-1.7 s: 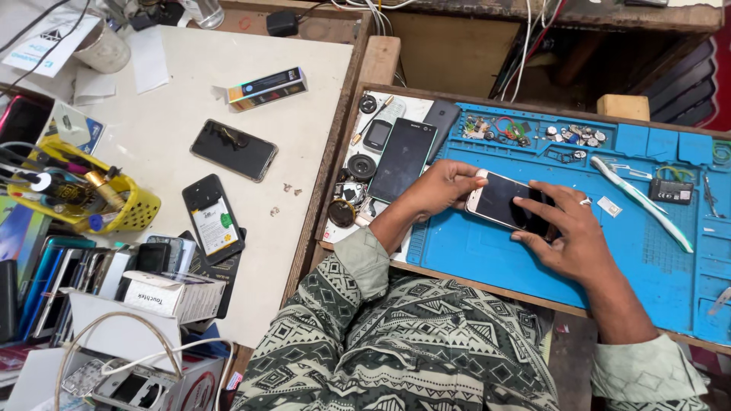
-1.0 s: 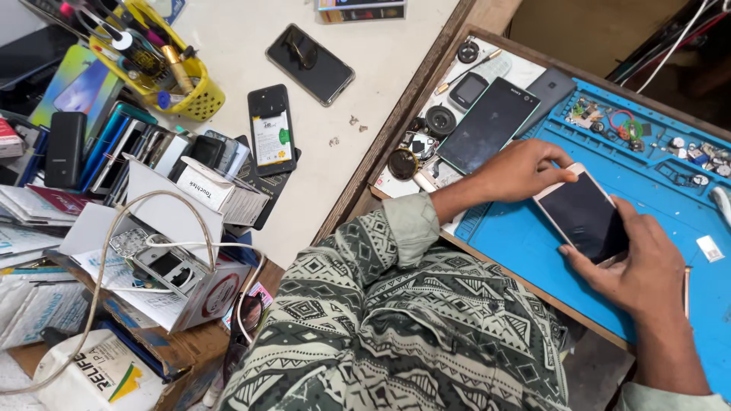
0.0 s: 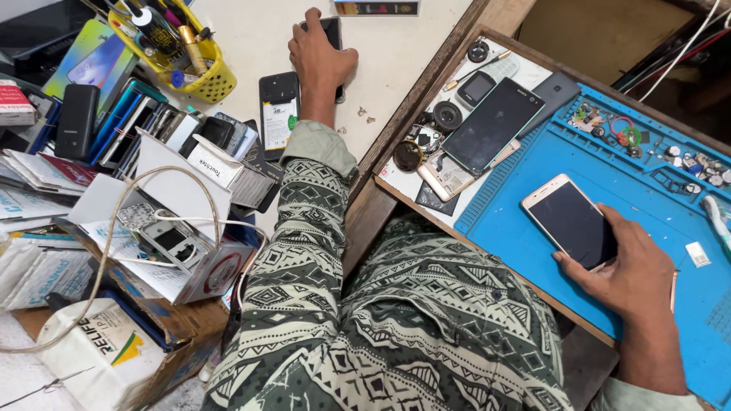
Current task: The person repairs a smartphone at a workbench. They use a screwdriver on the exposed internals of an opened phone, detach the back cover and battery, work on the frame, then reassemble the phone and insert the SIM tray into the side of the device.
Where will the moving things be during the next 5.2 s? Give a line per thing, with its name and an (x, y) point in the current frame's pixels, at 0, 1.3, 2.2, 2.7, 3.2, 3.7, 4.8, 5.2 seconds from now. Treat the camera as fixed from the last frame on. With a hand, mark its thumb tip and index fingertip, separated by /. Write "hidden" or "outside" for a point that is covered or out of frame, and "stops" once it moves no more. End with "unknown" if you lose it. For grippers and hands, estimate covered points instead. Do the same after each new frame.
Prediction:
rose-gold ASUS smartphone: (573, 225) (599, 212) (596, 212) (601, 212) (595, 229) (591, 212) (580, 221) (599, 230)
left hand: (353, 44)/outside (585, 187)/(601, 164) (581, 184)/(586, 162) (582, 186)/(598, 164) (565, 212)/(585, 199) (556, 192)/(568, 180) (560, 200)/(578, 181) (566, 218)/(583, 203)
right hand: (557, 256)/(601, 206) (572, 247)/(629, 208) (635, 236)/(643, 226) (650, 237)/(652, 237) (602, 239)/(619, 237) (590, 246)/(625, 227) (594, 237)/(608, 231) (615, 242)/(624, 242)

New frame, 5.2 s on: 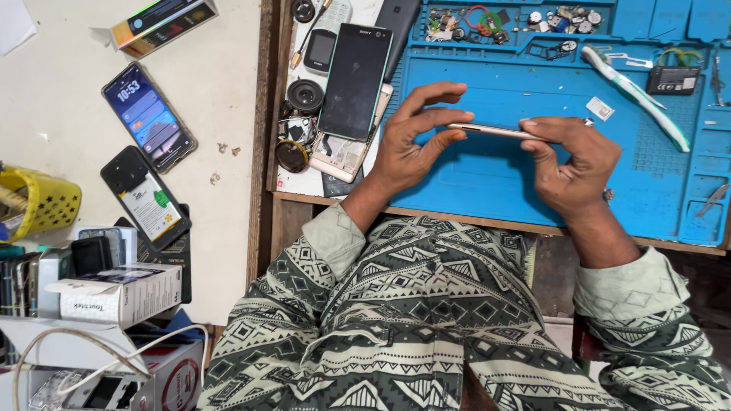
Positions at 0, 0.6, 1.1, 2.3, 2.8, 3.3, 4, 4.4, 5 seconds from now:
rose-gold ASUS smartphone: (500, 132) (495, 134) (496, 137) (496, 158) (421, 118) (439, 153) (459, 162) (465, 163) (463, 167)
small silver SIM tray: (600, 108) (600, 108) (600, 108) (600, 108) (600, 108) (599, 107) (544, 127) (504, 148) (489, 151)
left hand: (464, 140)/(471, 117) (458, 137)/(455, 123) (471, 146)/(471, 127) (495, 170)/(487, 153) (396, 88)/(388, 59) (430, 107)/(442, 81) (463, 122)/(473, 100) (475, 146)/(480, 147) (485, 155)/(476, 158)
right hand: (521, 134)/(529, 129) (513, 139)/(528, 132) (515, 146)/(528, 137) (532, 166)/(548, 141) (612, 119)/(620, 109) (605, 117)/(615, 114) (554, 134)/(546, 111) (510, 153)/(515, 138) (505, 150)/(504, 135)

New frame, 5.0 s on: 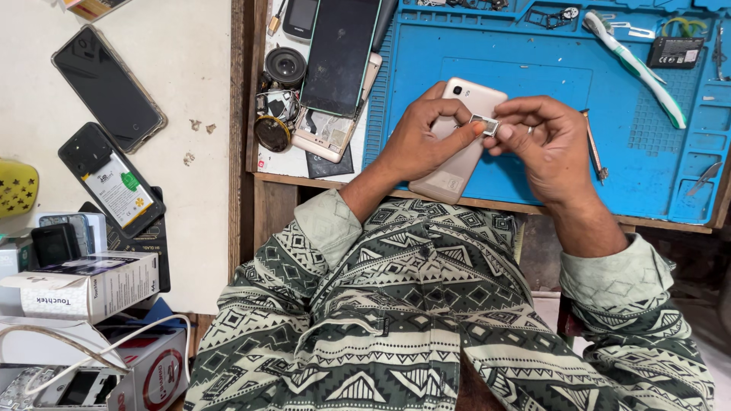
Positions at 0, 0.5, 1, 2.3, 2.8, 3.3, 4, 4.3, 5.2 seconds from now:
rose-gold ASUS smartphone: (457, 144) (459, 144) (462, 142) (457, 145) (448, 152) (464, 153) (471, 147) stops
small silver SIM tray: (484, 127) (480, 127) (480, 123) (463, 112) (452, 107) (477, 130) (533, 108) (525, 113) (523, 117)
left hand: (481, 131)/(470, 134) (483, 133)/(476, 128) (482, 133)/(480, 121) (464, 111)/(469, 113) (439, 103)/(449, 118) (481, 134)/(477, 133) (474, 129)/(480, 99) (468, 123)/(468, 79) (474, 129)/(466, 75)
right hand: (501, 126)/(499, 110) (489, 135)/(503, 109) (495, 131)/(499, 124) (525, 122)/(528, 123) (513, 123)/(517, 123) (490, 141)/(503, 122) (543, 103)/(550, 100) (538, 108)/(546, 108) (535, 113)/(540, 113)

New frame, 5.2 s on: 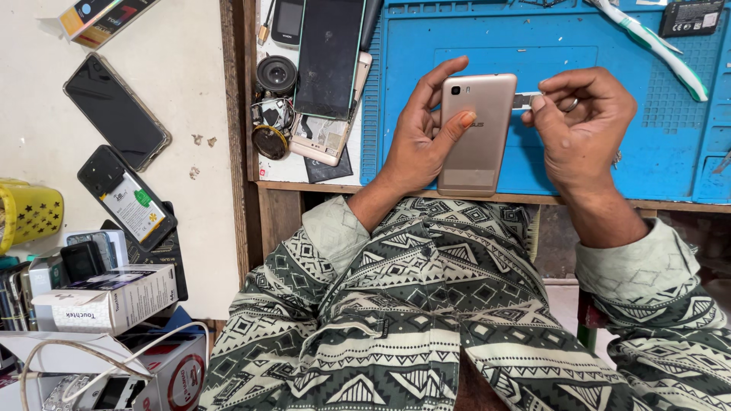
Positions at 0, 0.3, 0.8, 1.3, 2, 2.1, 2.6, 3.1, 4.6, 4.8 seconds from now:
rose-gold ASUS smartphone: (475, 135) (477, 134) (479, 134) (476, 133) (470, 129) (470, 129) (477, 138) (476, 139) (434, 111) (435, 127)
small silver SIM tray: (527, 100) (527, 100) (528, 99) (518, 94) (507, 89) (507, 89) (519, 98) (518, 97) (497, 127) (497, 139)
left hand: (472, 118)/(460, 62) (473, 119)/(462, 65) (473, 119)/(463, 68) (471, 118)/(462, 68) (463, 108)/(455, 62) (463, 108)/(456, 62) (470, 120)/(468, 72) (471, 121)/(466, 74) (464, 139)/(460, 116) (462, 151)/(456, 131)
right hand: (539, 95)/(545, 94) (536, 93)/(544, 92) (539, 92)/(546, 91) (519, 99)/(531, 79) (513, 104)/(515, 93) (513, 104)/(514, 92) (522, 100)/(529, 92) (519, 102)/(526, 98) (487, 143)/(513, 115) (484, 157)/(517, 135)

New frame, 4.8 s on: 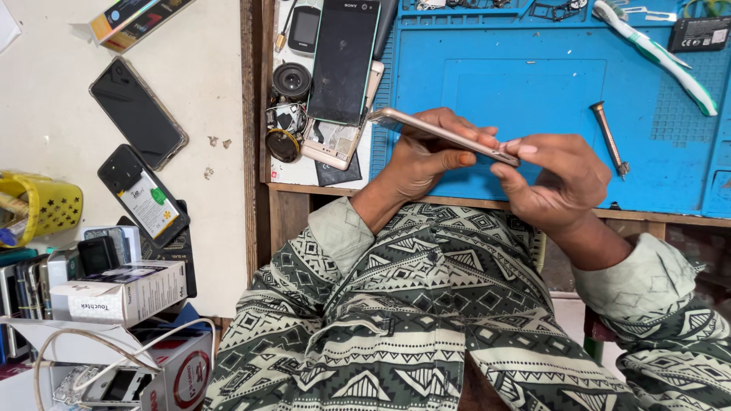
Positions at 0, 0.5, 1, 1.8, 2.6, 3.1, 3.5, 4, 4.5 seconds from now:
left hand: (472, 160)/(466, 140) (473, 161)/(467, 142) (481, 156)/(477, 137) (478, 152)/(475, 134) (480, 152)/(479, 132) (486, 156)/(486, 136) (483, 156)/(482, 138) (483, 153)/(482, 135) (480, 155)/(478, 140)
right hand: (493, 166)/(526, 145) (495, 160)/(514, 157) (511, 147)/(523, 142) (510, 144)/(515, 140) (512, 146)/(520, 137) (516, 144)/(523, 138) (508, 153)/(514, 144) stops

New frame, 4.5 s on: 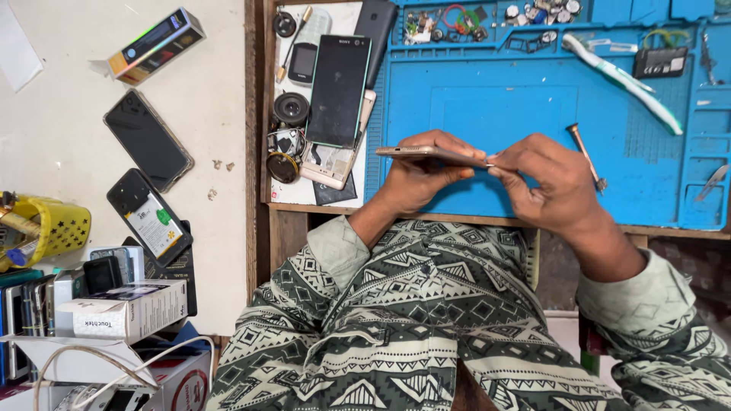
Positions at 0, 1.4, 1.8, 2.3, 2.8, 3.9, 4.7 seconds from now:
rose-gold ASUS smartphone: (432, 155) (447, 175) (455, 185) stops
small silver SIM tray: (489, 163) (480, 141) (493, 155) stops
left hand: (469, 174)/(466, 160) (451, 133)/(459, 126) (473, 155)/(465, 151) (473, 157)/(466, 153) stops
right hand: (494, 169)/(499, 162) (473, 178)/(491, 119) (498, 155)/(505, 148) (499, 154)/(507, 150) (491, 154)/(502, 150) (494, 157)/(498, 145) (491, 158)/(491, 151)

